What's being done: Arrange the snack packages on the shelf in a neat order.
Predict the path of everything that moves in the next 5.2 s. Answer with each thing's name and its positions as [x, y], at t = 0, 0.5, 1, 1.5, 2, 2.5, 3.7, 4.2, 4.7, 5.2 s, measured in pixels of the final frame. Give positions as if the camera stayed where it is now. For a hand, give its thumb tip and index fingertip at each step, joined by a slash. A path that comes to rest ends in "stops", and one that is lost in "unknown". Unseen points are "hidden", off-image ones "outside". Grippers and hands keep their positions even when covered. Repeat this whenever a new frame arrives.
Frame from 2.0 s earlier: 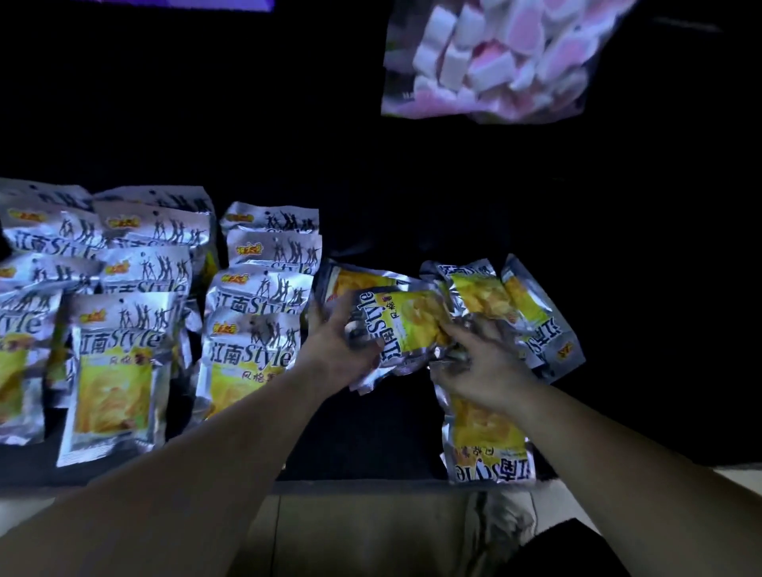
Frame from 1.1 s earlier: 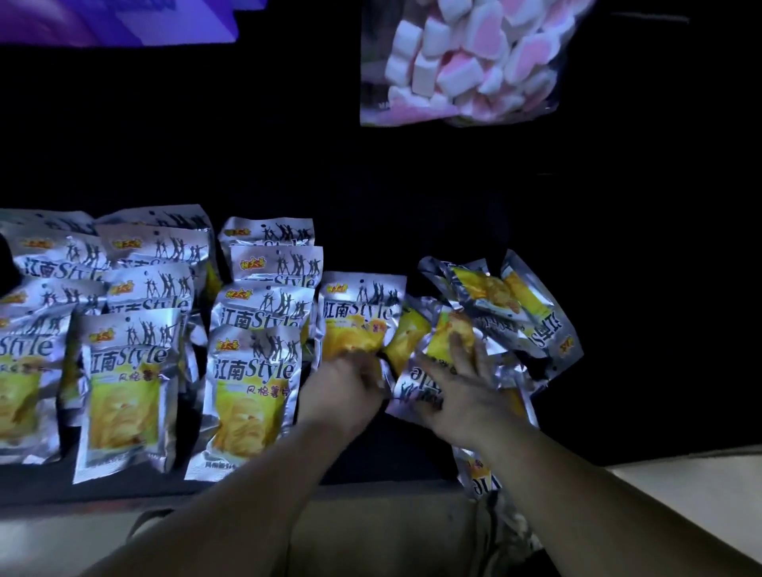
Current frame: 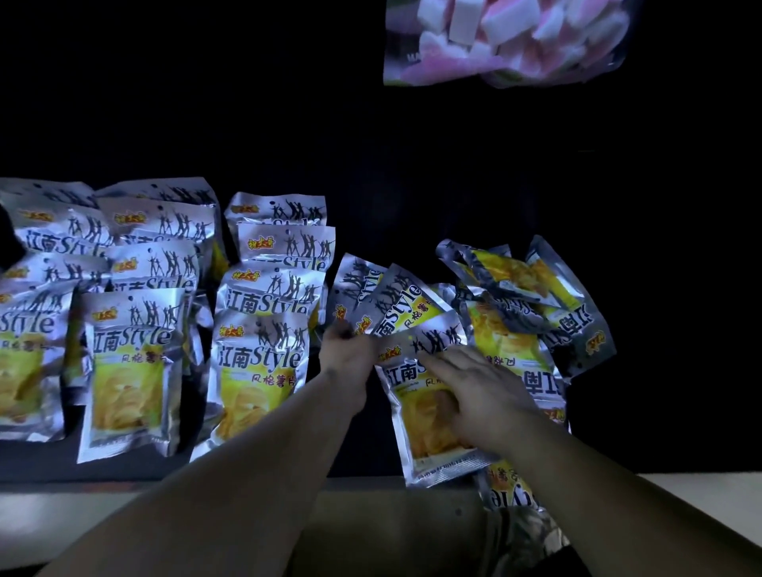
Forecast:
silver and yellow chip packet: [361, 292] [361, 292] [380, 293] [395, 270] [382, 263] [368, 239] [324, 183] stops
silver and yellow chip packet: [435, 401] [441, 399] [452, 431] [452, 431] [452, 431] [452, 431] [449, 436] [442, 434] [363, 286] [368, 262]
silver and yellow chip packet: [402, 307] [417, 298] [436, 319] [442, 312] [407, 328] [407, 328] [398, 331] [404, 327] [392, 407] [397, 346]
left hand: [381, 343]/[360, 325] [381, 333]/[381, 324] [384, 336]/[361, 309] [392, 307]/[388, 288] [361, 266]/[355, 244] [334, 272]/[338, 249] [410, 404]/[400, 403] [418, 369]/[386, 365] [347, 305]/[344, 323] [329, 289]/[333, 280]
right hand: [442, 391]/[416, 345] [452, 375]/[426, 328] [432, 372]/[419, 328] [447, 367]/[428, 330] [427, 285]/[445, 295] [408, 269]/[404, 219] [429, 328]/[422, 314] [434, 364]/[424, 329] [419, 330]/[423, 332] [419, 287]/[418, 293]

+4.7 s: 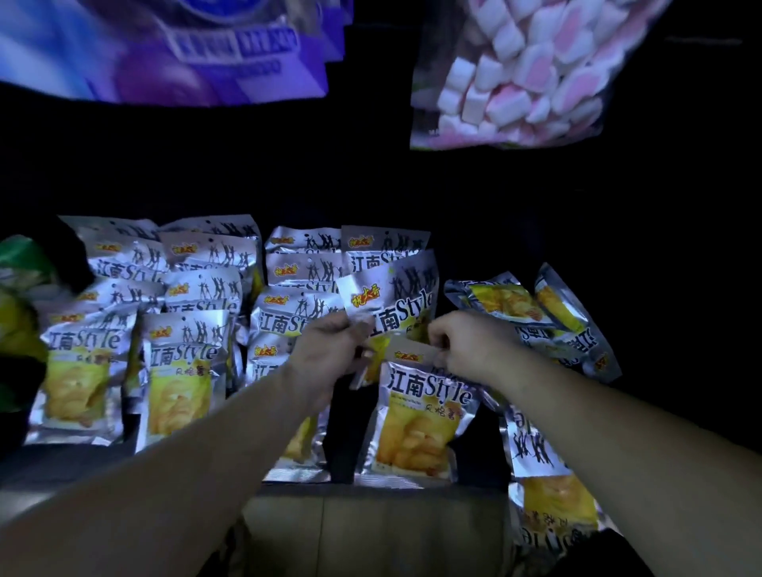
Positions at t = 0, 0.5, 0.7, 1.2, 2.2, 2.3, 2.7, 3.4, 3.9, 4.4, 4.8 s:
silver and yellow chip packet: [391, 309] [393, 288] [388, 270] [393, 292] [387, 296] [388, 296] [384, 291] [382, 278] stops
silver and yellow chip packet: [417, 414] [421, 360] [407, 344] [404, 398] [404, 398] [404, 398] [404, 398] [404, 394] [402, 361] [362, 336] [369, 346]
left hand: [375, 326]/[373, 341] [357, 311]/[361, 304] [362, 283]/[361, 284] [362, 287]/[362, 291] [360, 325]/[348, 326] [357, 322]/[346, 322] [349, 317]/[351, 317] [388, 403]/[376, 399] [367, 366]/[376, 359] [356, 370]/[367, 349] [386, 423]/[397, 368]
right hand: [437, 348]/[441, 350] [437, 310]/[436, 316] [421, 299]/[421, 301] [395, 295]/[443, 262] [414, 300]/[414, 297] [415, 298]/[414, 294] [413, 316]/[399, 296] [423, 363]/[415, 350] [416, 350]/[433, 344] [392, 354]/[393, 334] [422, 364]/[394, 334]

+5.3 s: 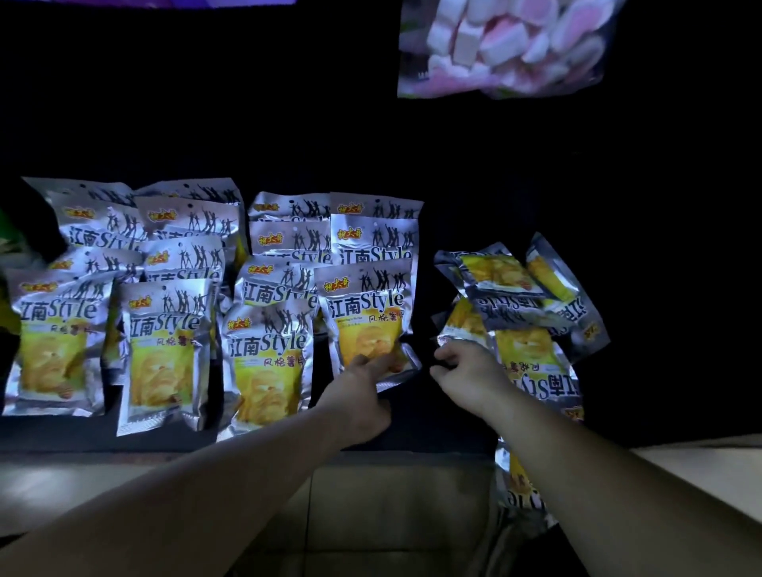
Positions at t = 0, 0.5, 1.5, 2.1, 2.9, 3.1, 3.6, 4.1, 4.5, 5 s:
silver and yellow chip packet: [367, 324] [367, 318] [376, 313] [379, 329] [376, 335] [369, 327] [376, 292] [365, 313] [380, 337] [380, 337]
left hand: [383, 401]/[397, 350] [377, 387]/[383, 327] [382, 368]/[377, 323] [373, 296]/[393, 235] [334, 293]/[351, 287] [342, 272]/[364, 270] [368, 316]/[384, 290] [369, 383]/[387, 337] [489, 438]/[479, 412] [499, 385]/[493, 398]
right hand: [431, 366]/[432, 355] [415, 371]/[401, 355] [421, 329]/[408, 326] [424, 317]/[412, 315] [436, 334]/[417, 333] [422, 354]/[401, 337] [401, 375]/[393, 325] [420, 350]/[407, 325] [549, 397]/[552, 399] [534, 431]/[538, 397]

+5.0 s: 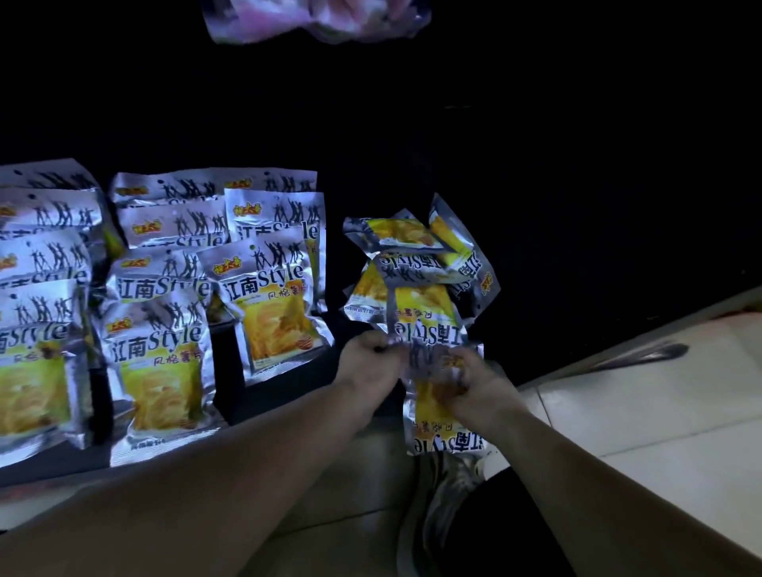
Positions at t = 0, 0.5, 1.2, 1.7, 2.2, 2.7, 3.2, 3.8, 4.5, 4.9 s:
silver and yellow chip packet: [426, 327] [316, 341] [257, 346] [249, 349] [250, 349] [248, 327] [224, 339] [237, 327] [219, 337] [235, 328]
silver and yellow chip packet: [443, 410] [428, 411] [411, 386] stops
left hand: [403, 346]/[395, 359] [312, 299]/[306, 294] [230, 274]/[236, 244] [244, 426]/[273, 368] [256, 404]/[249, 386] [247, 384]/[237, 376] [224, 405]/[216, 387] [242, 377]/[250, 366] [244, 383]/[247, 347] [264, 365]/[263, 332]
right hand: [438, 384]/[442, 352] [400, 371]/[386, 366] [310, 333]/[320, 327] [290, 343]/[308, 321] [313, 353]/[306, 335] [297, 357]/[286, 319] [271, 388]/[277, 321] [307, 379]/[278, 328] [294, 359]/[280, 325] [314, 356]/[295, 312]

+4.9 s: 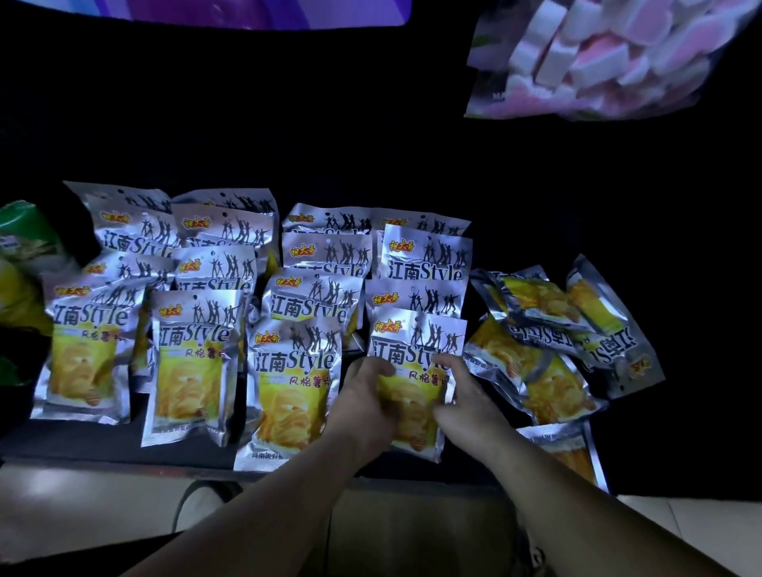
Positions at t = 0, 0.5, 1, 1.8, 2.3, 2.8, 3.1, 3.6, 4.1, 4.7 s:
silver and yellow chip packet: [412, 381] [410, 383] [390, 415] stops
silver and yellow chip packet: [569, 454] [569, 454] [583, 521] [582, 478] [525, 476] [574, 431] [547, 402] [565, 377] [649, 470] [549, 397]
left hand: [392, 404]/[395, 371] [393, 399]/[378, 347] [512, 482]/[525, 452] [533, 431]/[535, 372] [506, 421]/[496, 379] [516, 411]/[485, 397] [491, 342]/[475, 316] [505, 313]/[518, 316] [553, 395]/[558, 377] [469, 323]/[494, 334]
right hand: [442, 407]/[428, 357] [437, 402]/[424, 339] [567, 463]/[558, 452] [576, 436]/[590, 425] [520, 369]/[557, 358] [598, 369]/[682, 356] [556, 349]/[633, 342] [611, 328]/[665, 308] [598, 324]/[673, 314] [624, 332]/[693, 324]

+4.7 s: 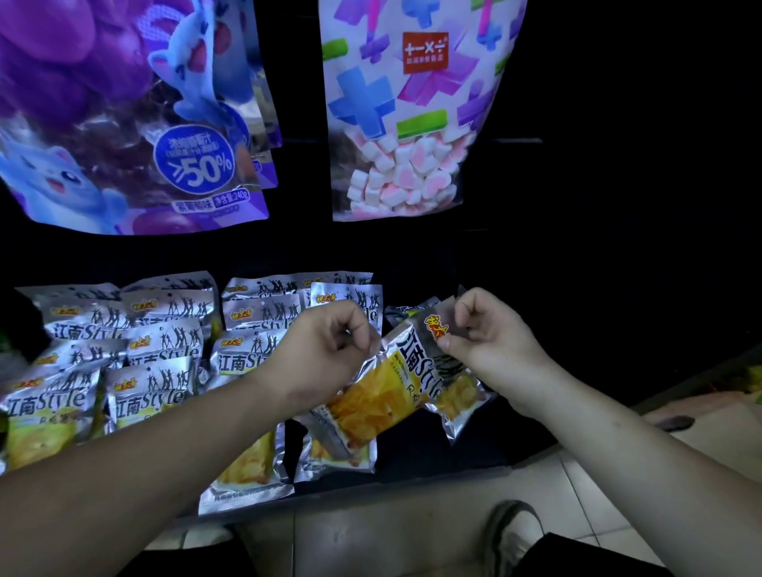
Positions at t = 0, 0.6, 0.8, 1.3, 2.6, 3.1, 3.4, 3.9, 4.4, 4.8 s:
silver and yellow chip packet: [383, 383] [402, 372] [397, 375] [403, 393] [387, 378] [396, 385] [404, 368] [397, 367] [382, 377] [372, 367]
silver and yellow chip packet: hidden hidden hidden hidden [448, 383] [442, 359] [439, 341] [428, 326] [409, 323] [392, 315]
left hand: [352, 350]/[358, 354] [384, 347]/[396, 351] [375, 340]/[395, 345] [398, 369]/[396, 337] [357, 341]/[360, 309] [373, 351]/[377, 325] [367, 334]/[378, 324] [366, 314]/[368, 315] [390, 332]/[386, 306] [367, 321]/[346, 325]
right hand: [442, 340]/[459, 330] [434, 343]/[440, 340] [437, 340]/[455, 329] [465, 374]/[451, 348] [446, 380]/[452, 375] [460, 364]/[457, 344] [450, 358]/[455, 331] [442, 358]/[429, 319] [401, 345]/[402, 285] [409, 335]/[396, 303]

